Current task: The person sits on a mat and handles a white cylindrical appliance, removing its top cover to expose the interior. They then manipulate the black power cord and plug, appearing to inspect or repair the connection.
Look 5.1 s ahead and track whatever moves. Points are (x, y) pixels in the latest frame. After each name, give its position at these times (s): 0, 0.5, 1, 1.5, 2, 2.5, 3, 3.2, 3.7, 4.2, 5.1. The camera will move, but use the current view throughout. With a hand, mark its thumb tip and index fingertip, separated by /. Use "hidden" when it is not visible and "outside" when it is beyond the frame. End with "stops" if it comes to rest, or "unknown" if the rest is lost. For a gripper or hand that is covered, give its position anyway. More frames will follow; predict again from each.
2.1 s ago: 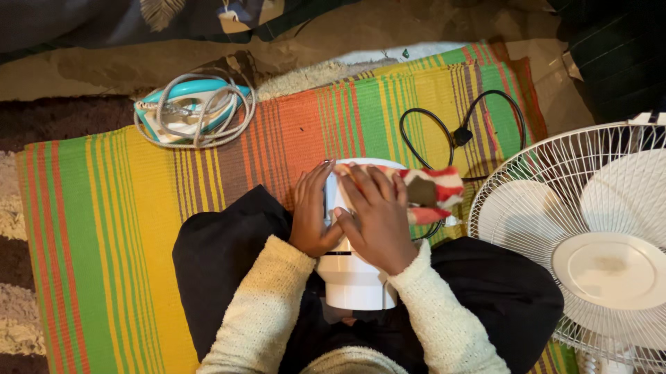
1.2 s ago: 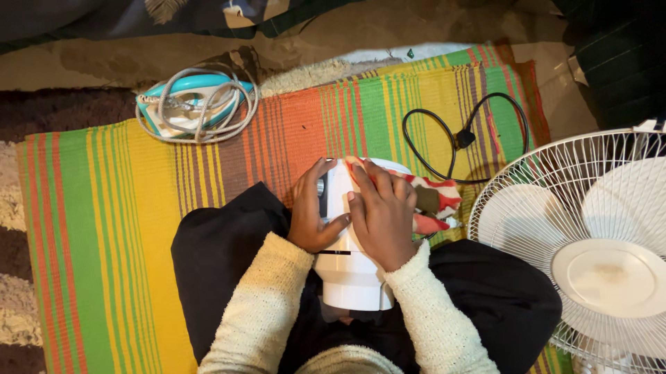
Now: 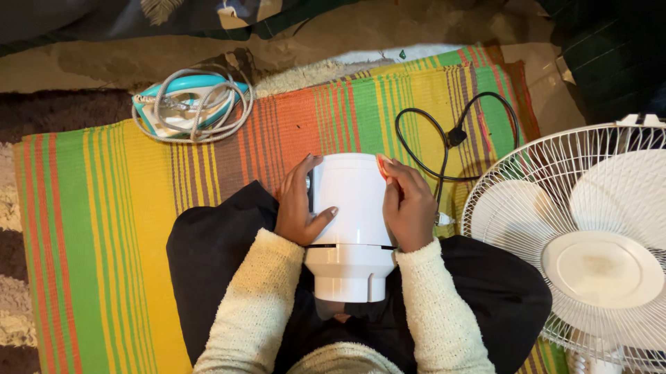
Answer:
white cylindrical blender base: (350, 226) (352, 227) (352, 226) (353, 224) (354, 226) (362, 232) (357, 231) (357, 230) (362, 231) stops
red and cream patterned cloth: (384, 169) (395, 174) (399, 175) (411, 198) (423, 223) (437, 249) (451, 237) (450, 235) (445, 227) (438, 226) (412, 195)
left hand: (335, 206)/(309, 157) (330, 206)/(306, 160) (328, 207)/(306, 165) (312, 197)/(284, 183) (316, 203)/(299, 184) (314, 207)/(327, 204) (312, 206)/(320, 194) (309, 200)/(284, 173) (370, 215)/(359, 164) (367, 212)/(357, 165) (364, 208)/(353, 165)
right hand: (392, 178)/(389, 165) (402, 183)/(399, 173) (401, 186)/(397, 173) (400, 182)/(379, 186) (401, 185)/(378, 184) (395, 211)/(416, 189) (373, 219)/(408, 179) (370, 215)/(406, 176) (368, 215)/(406, 174) (367, 214)/(412, 175) (381, 207)/(405, 180)

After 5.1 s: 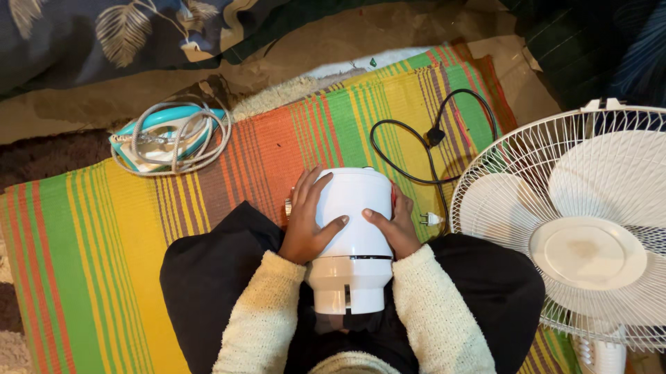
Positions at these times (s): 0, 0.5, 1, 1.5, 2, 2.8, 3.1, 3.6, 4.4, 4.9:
red and cream patterned cloth: (394, 197) hidden hidden hidden hidden (418, 244) (426, 254) (432, 256) (423, 213) (432, 219)
left hand: (346, 218)/(329, 176) (345, 218)/(327, 177) (344, 221)/(325, 178) (316, 215)/(292, 171) (310, 215)/(291, 172) (306, 214)/(315, 184) (306, 201)/(314, 184) (349, 224)/(325, 173) (350, 225)/(332, 173) (351, 228)/(332, 175)
right hand: (364, 213)/(387, 183) (391, 194)/(371, 192) (400, 192)/(369, 194) (381, 201)/(362, 198) (383, 200)/(360, 200) (365, 255)/(387, 212) (359, 258)/(409, 212) (353, 261)/(393, 211) (336, 226)/(351, 184) (374, 205)/(378, 179)

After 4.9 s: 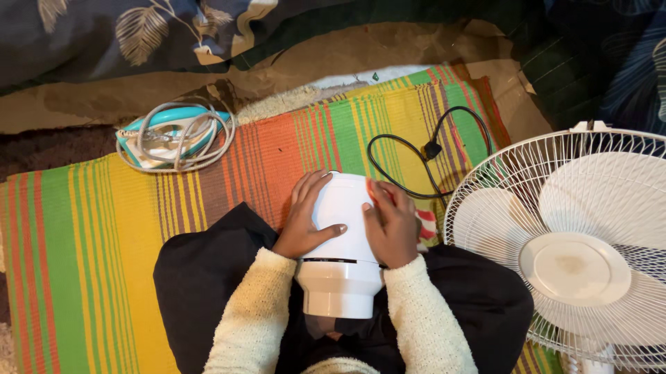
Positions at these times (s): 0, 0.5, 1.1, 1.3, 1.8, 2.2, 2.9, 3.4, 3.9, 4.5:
red and cream patterned cloth: (423, 223) (393, 195) (429, 231) (424, 235) (418, 219) (419, 225) (418, 237) (414, 255) (411, 237) hidden
left hand: (346, 229)/(330, 177) (345, 228)/(330, 177) (345, 228)/(329, 178) (344, 228)/(328, 178) (344, 228)/(329, 176) (344, 228)/(329, 177) (343, 228)/(328, 177) (341, 227)/(326, 176) (343, 225)/(326, 175) (331, 220)/(307, 177)
right hand: (368, 208)/(374, 183) (393, 202)/(392, 192) (393, 201)/(393, 192) (386, 204)/(389, 186) (361, 211)/(364, 188) (388, 212)/(386, 198) (391, 216)/(392, 199) (387, 212)/(372, 201) (393, 196)/(362, 196) (388, 193)/(366, 193)

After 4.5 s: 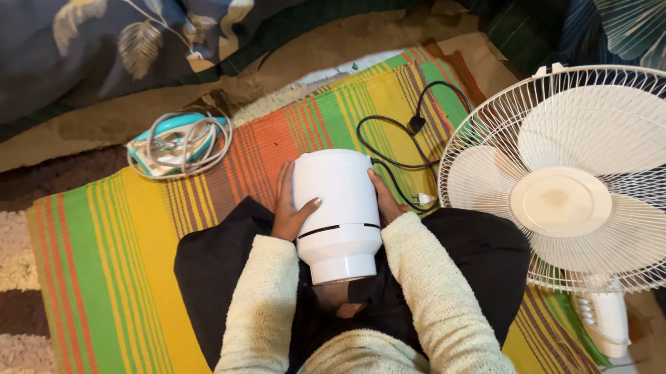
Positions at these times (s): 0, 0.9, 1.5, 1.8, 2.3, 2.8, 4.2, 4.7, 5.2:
white cylindrical blender base: (336, 214) (333, 226) (323, 223) (319, 224) (322, 225) (327, 223) stops
red and cream patterned cloth: hidden hidden (394, 197) (377, 184) (381, 197) (367, 192) (374, 195) (389, 183) (383, 185)
left hand: (319, 200)/(292, 163) (297, 202)/(293, 177) (303, 207)/(292, 169) (300, 204)/(289, 169) (307, 207)/(295, 169) stops
right hand: (370, 170)/(351, 174) (356, 192)/(366, 181) (336, 196)/(354, 164) (314, 225)/(316, 188) (326, 222)/(320, 211) (347, 186)/(347, 174) (369, 197)/(369, 185) (413, 166)/(419, 156) (402, 156)/(399, 152)

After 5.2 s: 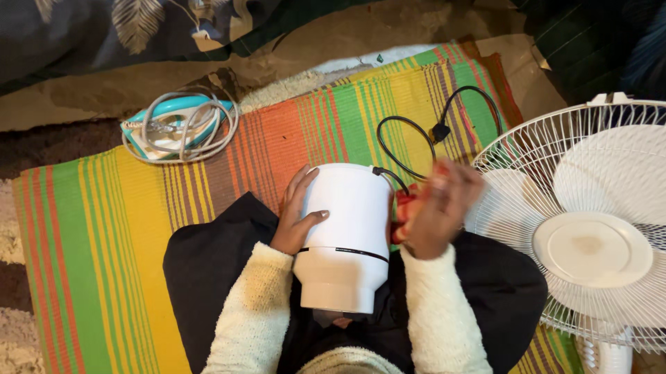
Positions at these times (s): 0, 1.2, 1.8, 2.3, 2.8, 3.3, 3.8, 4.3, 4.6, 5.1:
red and cream patterned cloth: (410, 206) (388, 172) (398, 204) (393, 177) (395, 181) (392, 204) (404, 232) (413, 244) (385, 209) (421, 215)
right hand: (436, 177)/(433, 171) (383, 167)/(383, 166) (405, 166)/(404, 159) (387, 172)/(390, 173) (388, 174)/(394, 177) (388, 180)/(395, 183) (400, 206)/(405, 206) (434, 218)/(430, 220) (386, 205)/(396, 199) (370, 220)/(359, 204)

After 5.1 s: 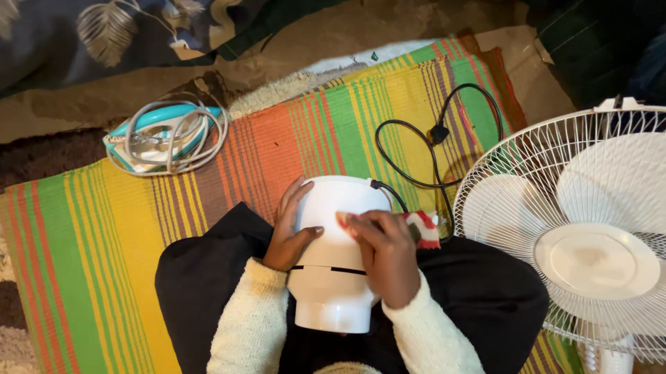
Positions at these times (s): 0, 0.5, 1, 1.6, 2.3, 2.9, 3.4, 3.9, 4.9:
white cylindrical blender base: (337, 253) (339, 251) (338, 250) (335, 247) (330, 251) (312, 236) (301, 239) (293, 232) (337, 256)
red and cream patterned cloth: (416, 229) (429, 220) (413, 220) (402, 260) (392, 224) (367, 206) (361, 209) (351, 250) (421, 238)
left hand: (320, 231)/(311, 187) (321, 230)/(312, 185) (319, 226)/(312, 183) (315, 222)/(307, 184) (378, 345)/(390, 316) (340, 314)/(334, 295) (329, 302)/(324, 284) (306, 266)/(302, 254) (419, 368)/(428, 347)
right hand: (363, 234)/(351, 218) (368, 200)/(364, 182) (343, 236)/(334, 223) (349, 269)/(346, 254) (373, 209)/(372, 201) (363, 202)/(363, 194) (357, 206)/(355, 198) (339, 240)/(336, 230) (358, 184)/(363, 174)

